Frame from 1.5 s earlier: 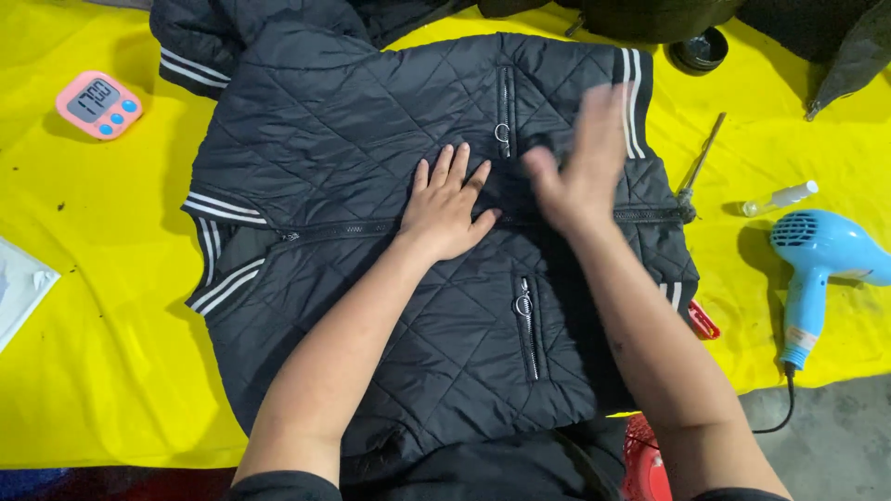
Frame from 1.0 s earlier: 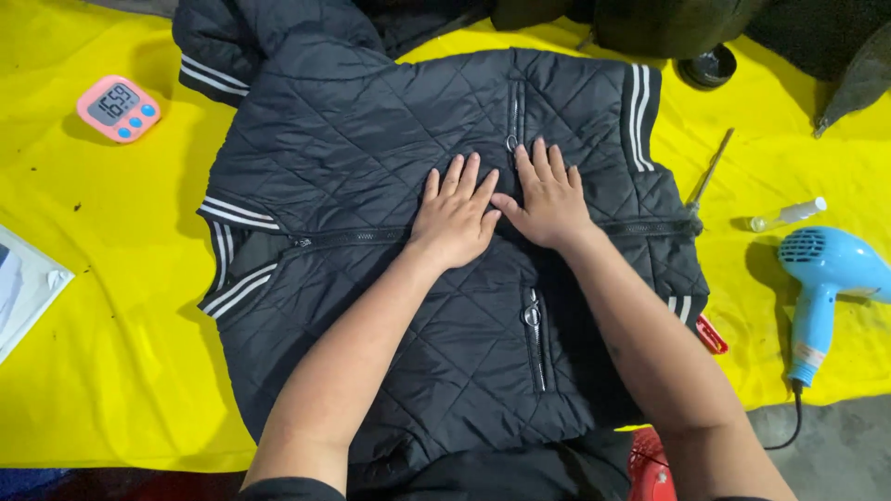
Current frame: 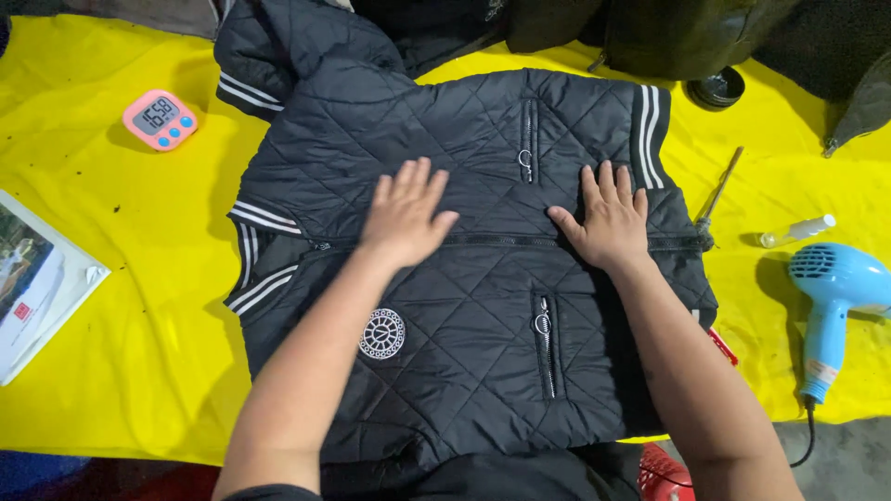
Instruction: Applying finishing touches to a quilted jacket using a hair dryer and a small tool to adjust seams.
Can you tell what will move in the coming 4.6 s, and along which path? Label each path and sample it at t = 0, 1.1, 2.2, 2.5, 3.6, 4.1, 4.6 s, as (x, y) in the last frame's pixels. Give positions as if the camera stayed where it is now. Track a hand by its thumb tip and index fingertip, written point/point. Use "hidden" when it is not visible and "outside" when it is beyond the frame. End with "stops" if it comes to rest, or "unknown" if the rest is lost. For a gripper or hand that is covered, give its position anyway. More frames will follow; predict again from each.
left hand: (454, 215)/(442, 175) (488, 261)/(484, 215) (416, 273)/(384, 223) (496, 267)/(486, 218) (457, 194)/(437, 152) (459, 194)/(441, 155) (446, 220)/(444, 196)
right hand: (547, 209)/(588, 168) (535, 293)/(585, 227) (574, 287)/(601, 236) (450, 268)/(465, 216) (510, 192)/(538, 149) (693, 217)/(727, 206) (728, 210)/(718, 223)

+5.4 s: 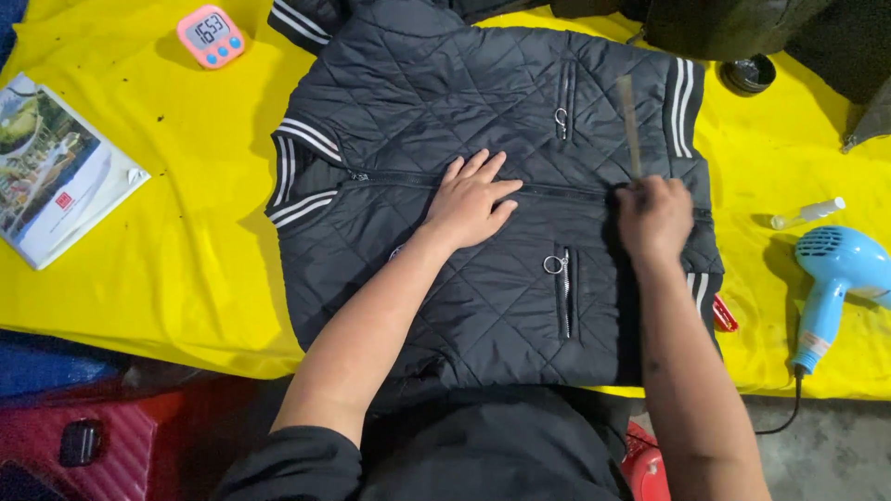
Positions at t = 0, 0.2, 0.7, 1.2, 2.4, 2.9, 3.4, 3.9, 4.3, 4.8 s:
thin dark stick tool with padded tip: (632, 139) (699, 122) (650, 153) (573, 142) (569, 154) (652, 145) (708, 149) (574, 180) (621, 179) (649, 174)
right hand: (623, 194)/(639, 190) (622, 182)/(643, 174) (603, 189)/(619, 186) (534, 180)/(550, 171) (532, 173)/(545, 165) (583, 171)/(590, 170) (634, 183)/(655, 183) (532, 202)/(541, 196) (550, 198)/(564, 187) (611, 194)/(634, 194)

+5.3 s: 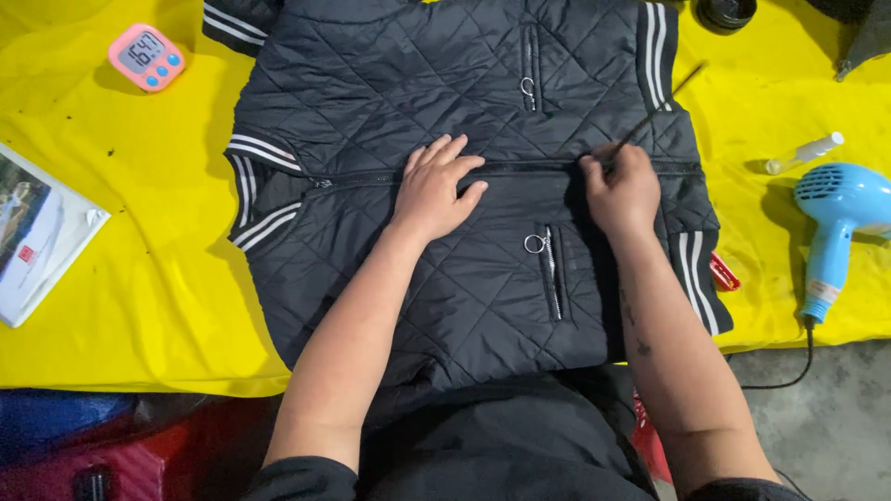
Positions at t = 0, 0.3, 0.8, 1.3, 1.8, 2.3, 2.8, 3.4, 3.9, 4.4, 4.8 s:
thin dark stick tool with padded tip: (647, 118) (541, 170) (584, 155) (653, 145) (670, 120) (676, 121) (629, 121) (649, 62) (660, 63) (683, 70) (641, 79)
left hand: (481, 184)/(481, 162) (483, 184)/(481, 162) (481, 183)/(480, 161) (481, 183)/(481, 162) (481, 183)/(481, 162) (483, 185)/(481, 161) (481, 185)/(481, 163) (488, 174)/(481, 162) (526, 110)/(527, 86) (527, 120)/(529, 86) (522, 118)/(526, 90)
right hand: (586, 161)/(600, 155) (491, 207)/(502, 197) (515, 196)/(530, 185) (577, 162)/(582, 161) (592, 147)/(597, 148) (601, 138)/(600, 134) (585, 129)/(587, 123) (595, 85)/(595, 91) (580, 88)/(582, 87) (606, 88)/(605, 80) (567, 103)/(572, 97)

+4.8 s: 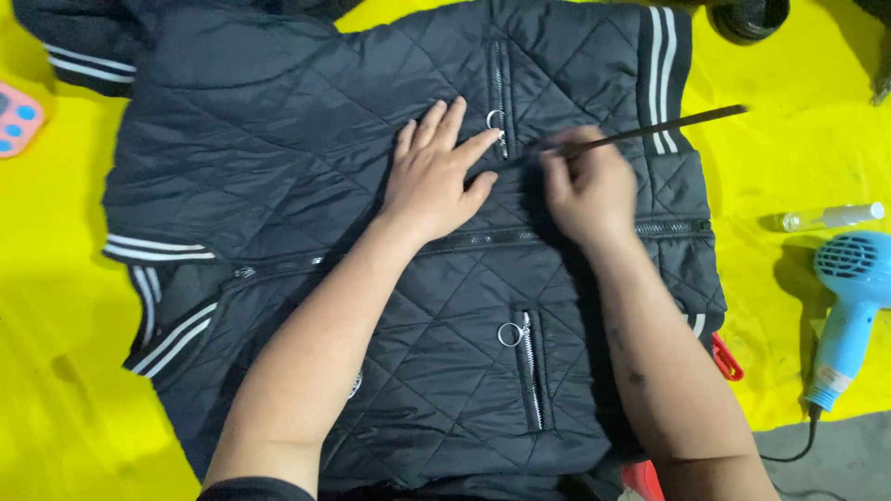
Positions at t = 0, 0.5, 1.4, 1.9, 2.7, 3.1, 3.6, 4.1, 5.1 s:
thin dark stick tool with padded tip: (640, 132) (631, 123) (525, 160) (477, 202) (568, 149) (588, 180) (551, 188) (580, 144) (550, 175)
left hand: (491, 176)/(496, 136) (484, 179)/(491, 136) (447, 169)/(436, 125) (426, 214)/(406, 164) (374, 289)/(349, 233) (374, 288)/(351, 231) (434, 289)/(427, 220) (485, 222)/(479, 164) (481, 225)/(474, 169)
right hand: (548, 155)/(553, 148) (543, 166)/(547, 154) (485, 196)/(495, 184) (445, 235)/(458, 225) (514, 204)/(525, 193) (523, 208)/(540, 202) (506, 209)/(510, 183) (532, 178)/(536, 164) (504, 181)/(509, 179)

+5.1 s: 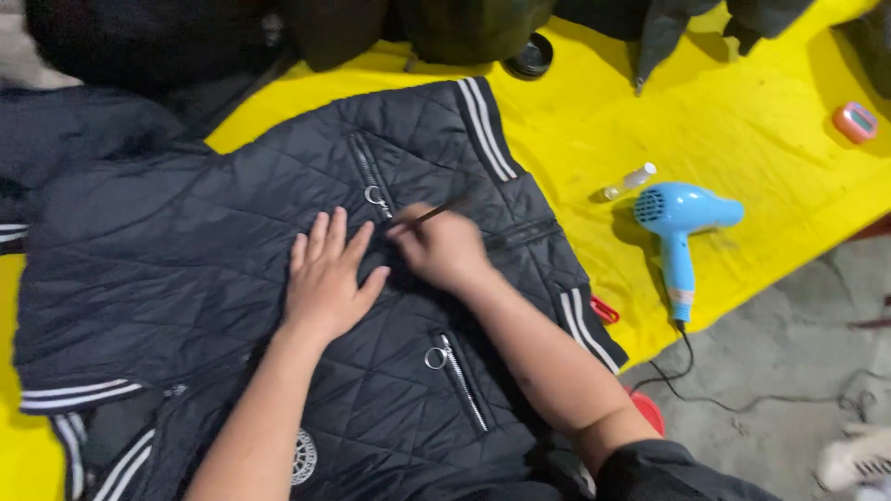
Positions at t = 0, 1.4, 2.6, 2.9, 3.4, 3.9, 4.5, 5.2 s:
thin dark stick tool with padded tip: (429, 214) (486, 171) (440, 210) (430, 148) (412, 181) (408, 199) (419, 179) (474, 140)
left hand: (386, 270)/(368, 226) (348, 255)/(330, 213) (335, 254)/(327, 216) stops
right hand: (394, 230)/(398, 226) (430, 201)/(438, 197) (379, 255)/(378, 243) (375, 191)/(375, 184) (367, 213)/(367, 206) (370, 225)/(367, 223) (377, 210)/(380, 208) (414, 179)/(417, 174)

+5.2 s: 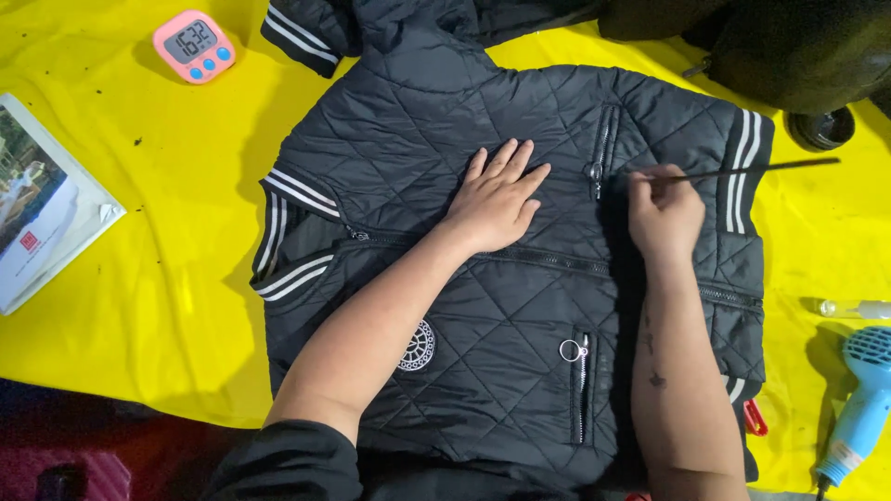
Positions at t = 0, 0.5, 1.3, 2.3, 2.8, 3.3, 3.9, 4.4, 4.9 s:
thin dark stick tool with padded tip: (729, 171) (746, 166) (660, 175) (659, 169) (664, 168) (680, 157) (690, 149) (677, 177) (678, 151)
left hand: (534, 202)/(545, 168) (534, 203)/(545, 168) (538, 201)/(543, 168) (538, 201)/(543, 168) (542, 199)/(545, 166) (542, 199)/(546, 166) (542, 199)/(548, 165) (542, 202)/(547, 169) (588, 185)/(591, 147)
right hand: (636, 178)/(639, 175) (652, 179)/(664, 188) (602, 182)/(608, 175) (606, 182)/(616, 175) (610, 180)/(619, 174) (608, 181)/(620, 168) (619, 179)/(628, 173) (643, 185)/(647, 177) (642, 180)/(653, 176)

